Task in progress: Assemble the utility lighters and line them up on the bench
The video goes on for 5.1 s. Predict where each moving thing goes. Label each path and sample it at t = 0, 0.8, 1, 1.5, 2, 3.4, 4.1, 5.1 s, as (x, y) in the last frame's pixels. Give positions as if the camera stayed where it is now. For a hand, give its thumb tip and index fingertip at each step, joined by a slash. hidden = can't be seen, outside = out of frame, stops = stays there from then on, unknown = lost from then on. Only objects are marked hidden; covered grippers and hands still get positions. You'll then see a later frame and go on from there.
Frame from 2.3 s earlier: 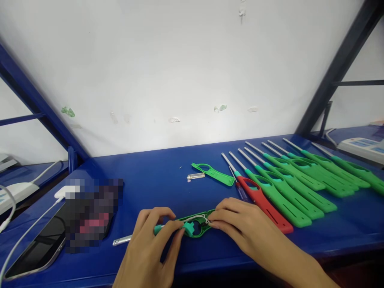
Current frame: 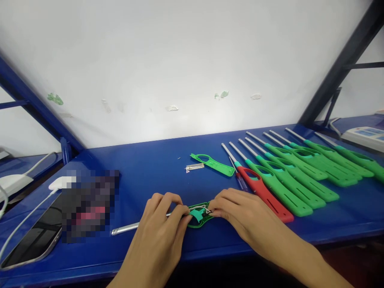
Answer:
open green utility lighter with metal nozzle: (197, 215) (199, 217) (199, 218) (200, 219) stops
left hand: (183, 211)/(190, 216) (183, 211)/(190, 218) (183, 210)/(191, 218) (184, 211)/(192, 220) (186, 213)/(193, 223) (177, 226)/(193, 230) (178, 225)/(193, 231) (179, 224)/(190, 234)
right hand: (214, 209)/(209, 215) (214, 211)/(210, 217) (214, 211)/(212, 217) (215, 212)/(212, 218) (216, 213)/(212, 217) (220, 215)/(211, 220) (224, 215)/(210, 221) (218, 217)/(210, 220)

